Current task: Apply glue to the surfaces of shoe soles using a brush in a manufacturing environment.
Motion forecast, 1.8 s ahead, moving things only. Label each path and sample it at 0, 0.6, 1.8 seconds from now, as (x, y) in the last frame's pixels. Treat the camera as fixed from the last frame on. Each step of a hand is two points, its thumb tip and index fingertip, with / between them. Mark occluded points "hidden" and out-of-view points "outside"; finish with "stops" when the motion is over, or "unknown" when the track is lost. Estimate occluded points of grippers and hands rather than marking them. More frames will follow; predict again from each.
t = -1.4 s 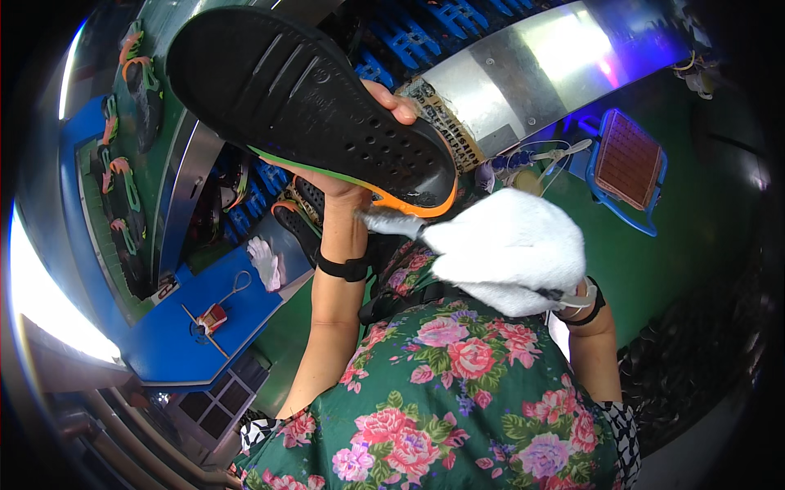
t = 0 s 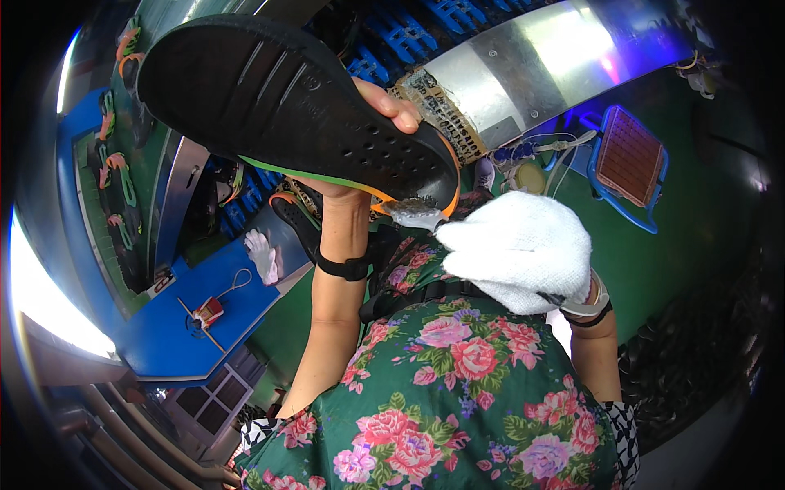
black shoe sole with orange and green trim: (300, 110) (314, 100) (425, 94)
glue brush: (426, 218) (444, 195) (438, 198)
left hand: (284, 153)/(373, 103) (282, 129)/(395, 98) (304, 79)/(437, 55)
right hand: (468, 265)/(452, 259) (482, 242)/(469, 234) (475, 247)/(454, 235)

